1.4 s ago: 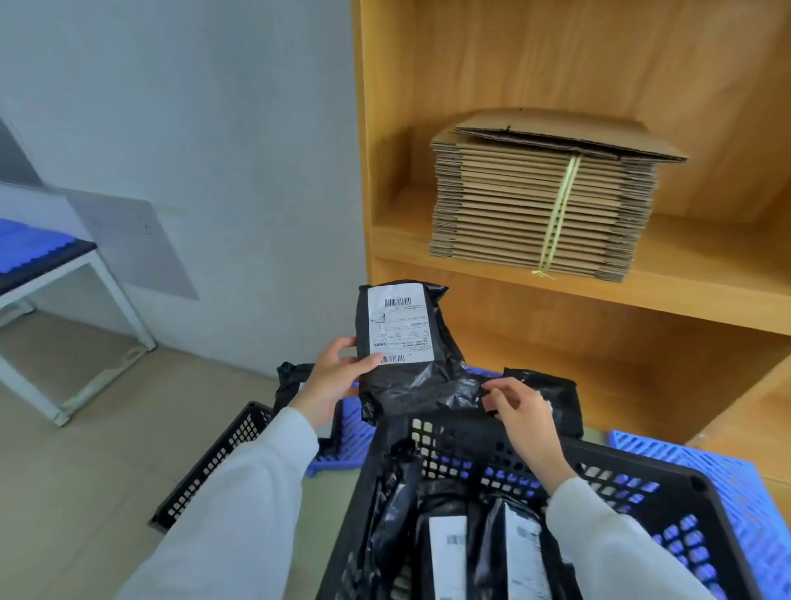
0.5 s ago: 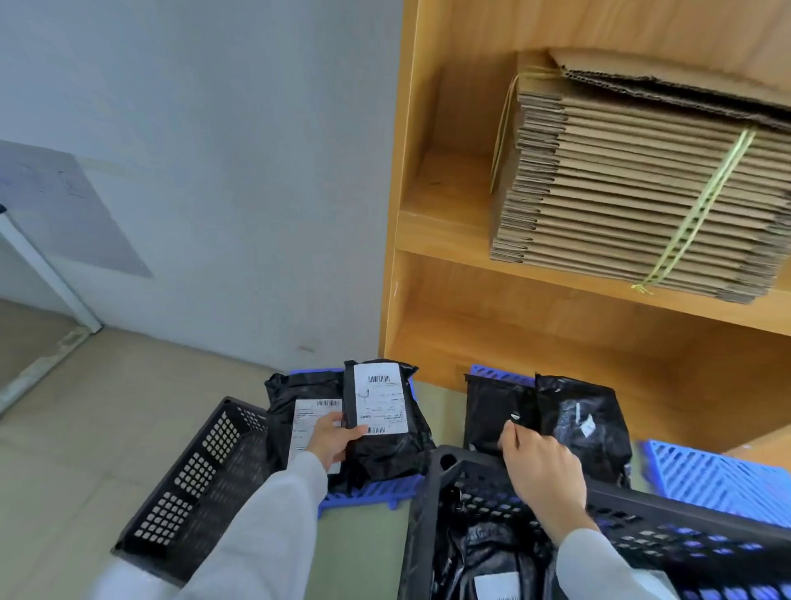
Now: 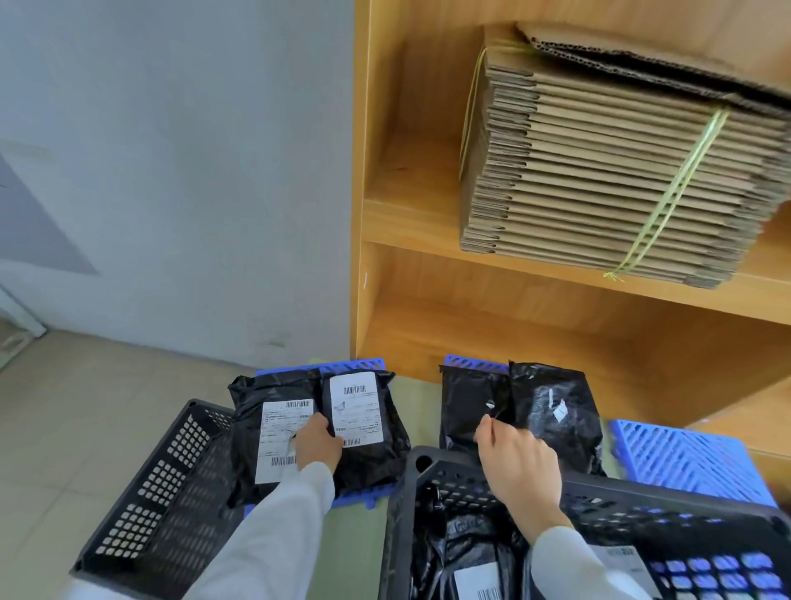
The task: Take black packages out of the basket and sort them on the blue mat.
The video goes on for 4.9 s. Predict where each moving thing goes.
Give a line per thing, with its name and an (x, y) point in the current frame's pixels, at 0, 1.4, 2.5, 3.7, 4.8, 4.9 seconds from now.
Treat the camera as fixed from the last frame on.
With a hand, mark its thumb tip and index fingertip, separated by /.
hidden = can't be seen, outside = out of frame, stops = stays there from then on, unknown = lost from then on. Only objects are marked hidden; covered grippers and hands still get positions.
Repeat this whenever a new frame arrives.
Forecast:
black package with white label: (363, 427) (391, 457) stops
long black package with wrinkled label: (534, 582) (534, 582) outside outside (522, 512) (488, 485)
left hand: (337, 443)/(328, 435) (527, 570)/(543, 565) outside outside outside/(526, 535) (514, 556)/(488, 502)
right hand: (502, 463)/(494, 449) (655, 585)/(641, 581) outside outside (615, 586)/(598, 528) (586, 529)/(564, 505)

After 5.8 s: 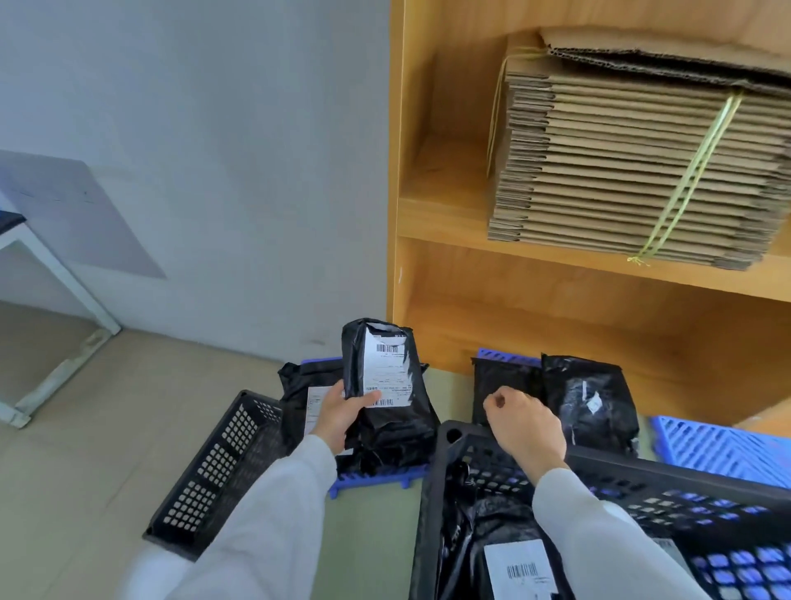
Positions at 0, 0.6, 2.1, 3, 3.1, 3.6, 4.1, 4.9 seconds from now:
long black package with wrinkled label: (388, 386) (396, 404) (397, 397) stops
black package with punctured label: (519, 565) (519, 565) (519, 565) outside outside (568, 597) (574, 570) (356, 425)
left hand: (382, 396)/(373, 382) (386, 406)/(360, 395) (548, 564)/(552, 552) (526, 592)/(494, 576) (526, 594)/(495, 576) outside/(536, 572) outside/(548, 570) (333, 470)/(315, 441)
right hand: (494, 395)/(491, 408) (495, 389)/(498, 409) (639, 564)/(626, 576) outside/(545, 599) (568, 596)/(553, 590) outside (652, 599)/outside (485, 407)/(474, 397)

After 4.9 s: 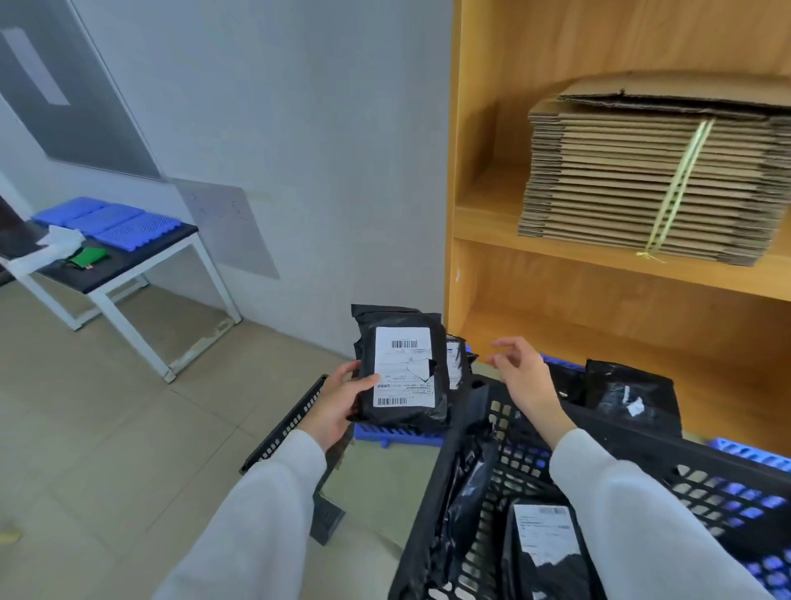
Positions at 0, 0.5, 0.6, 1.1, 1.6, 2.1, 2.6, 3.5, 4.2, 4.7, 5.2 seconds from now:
black package with punctured label: (403, 369) (376, 359) (380, 358) (384, 375) (381, 374) stops
black package with label scraps: (466, 501) (466, 501) (466, 501) (466, 501) (466, 501) (466, 501) (466, 501) hidden (523, 550) (545, 524) (571, 522)
left hand: (381, 380)/(371, 364) (360, 364)/(351, 353) (362, 365)/(354, 355) (373, 383)/(366, 375) (369, 384)/(362, 372) (403, 364)/(405, 357) (496, 416)/(500, 408) (491, 486)/(489, 454) (533, 464)/(505, 444) (540, 482)/(539, 458) (544, 491)/(539, 490)
right hand: (498, 355)/(491, 348) (454, 358)/(458, 366) (453, 358)/(457, 359) (454, 356)/(460, 349) (451, 358)/(457, 348) (484, 366)/(471, 364) (579, 455)/(563, 454) (601, 532)/(588, 533) (510, 521)/(527, 475) (561, 520)/(545, 515) (611, 532)/(598, 512)

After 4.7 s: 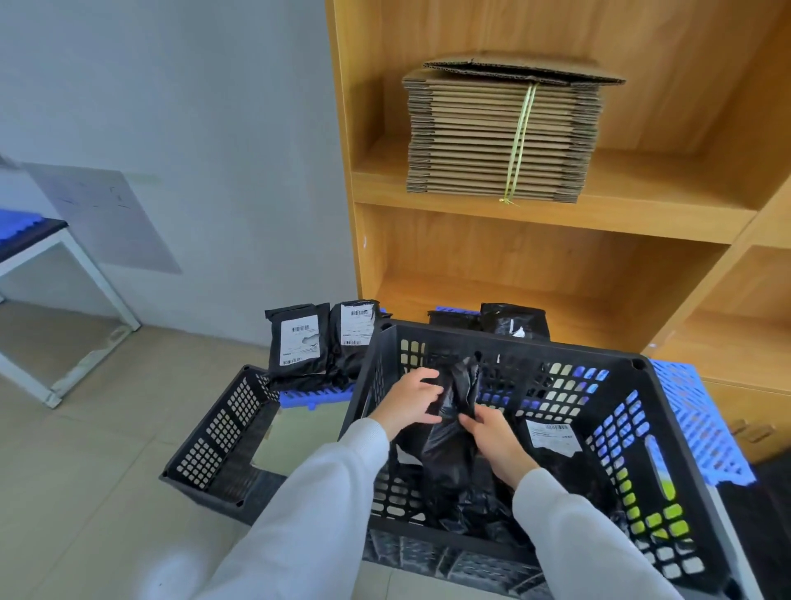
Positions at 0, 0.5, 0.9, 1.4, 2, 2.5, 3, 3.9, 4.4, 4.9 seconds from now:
black package with label scraps: (450, 427) (469, 420) (473, 408) (474, 330) (462, 297) (457, 336) (457, 334) (457, 323) stops
left hand: (440, 390)/(440, 374) (443, 396)/(442, 399) (448, 399)/(445, 389) (447, 315)/(440, 312) (448, 280)/(440, 279) (447, 323)/(433, 319) (450, 325)/(440, 315) (446, 335)/(451, 337) (434, 412)/(433, 412) (436, 444)/(421, 435)
right hand: (461, 420)/(449, 419) (497, 417)/(487, 407) (500, 389)/(515, 388) (522, 345)/(518, 348) (514, 319)/(519, 328) (514, 324)/(521, 331) (520, 320)/(525, 326) (508, 360)/(497, 362) (484, 430)/(483, 426) (474, 453)/(479, 450)

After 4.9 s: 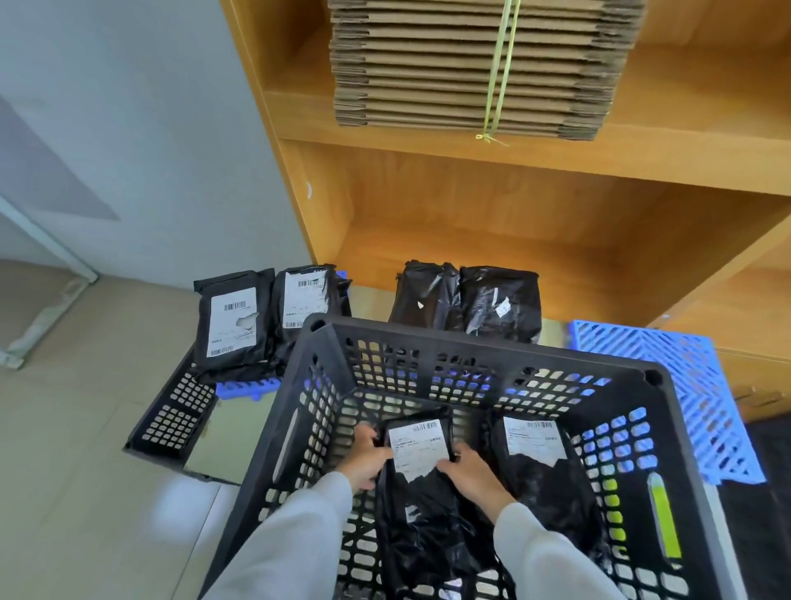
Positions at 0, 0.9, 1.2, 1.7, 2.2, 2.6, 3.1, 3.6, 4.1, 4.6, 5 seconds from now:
black package with torn half label: (428, 497) (446, 471) (511, 468) (625, 443) (736, 404) (689, 396) (637, 395) (664, 406) stops
left hand: (392, 453)/(378, 438) (394, 424)/(394, 415) (421, 413)/(432, 399) (533, 352)/(556, 349) (576, 297)/(564, 291) (569, 314)/(568, 335) (572, 310)/(569, 321) (564, 315)/(569, 318) (548, 381)/(569, 362) (475, 459)/(488, 450) (492, 463)/(486, 449)
right hand: (438, 462)/(446, 451) (454, 441)/(466, 423) (531, 438)/(541, 421) (685, 410)/(691, 391) outside (721, 365)/(722, 355) (655, 380)/(661, 373) (688, 369)/(681, 363) (707, 369)/(690, 363) (599, 430)/(584, 420) (559, 472)/(564, 459)

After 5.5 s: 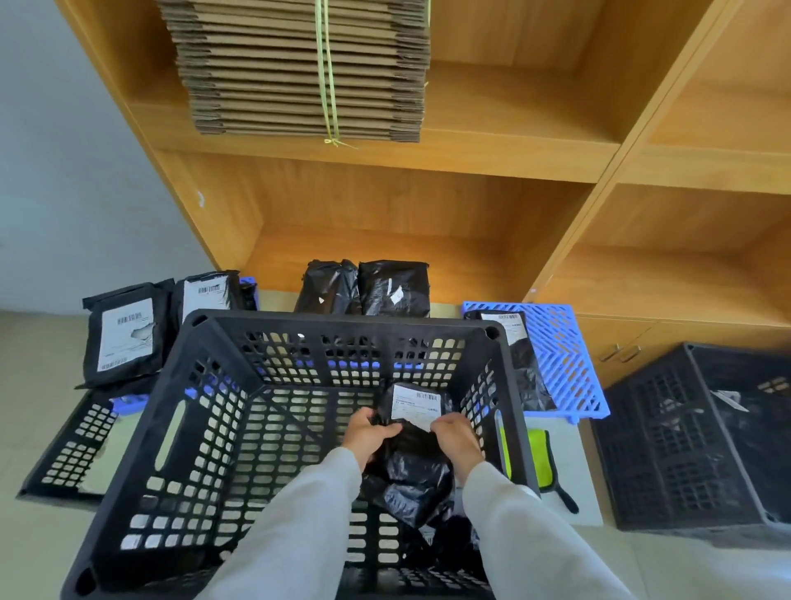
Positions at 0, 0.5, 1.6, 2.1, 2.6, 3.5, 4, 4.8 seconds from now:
crumpled black package with torn label: (413, 453) (375, 446) (558, 358) (579, 347) (563, 356) (573, 357) stops
black package with partly torn label: (450, 534) (450, 534) (450, 534) (450, 534) (450, 534) (450, 534) (450, 534) (437, 499)
left hand: (401, 428)/(387, 420) (363, 419)/(348, 401) (508, 316)/(506, 323) (497, 310)/(502, 332) (494, 311)/(500, 331) (510, 316)/(507, 336) (431, 368)/(454, 376) (392, 447)/(393, 443)
right hand: (438, 431)/(437, 434) (404, 429)/(417, 416) (592, 341)/(594, 328) (599, 328)/(604, 317) (582, 345)/(585, 334) (595, 345)/(587, 338) (537, 346)/(527, 343) (432, 457)/(446, 434)

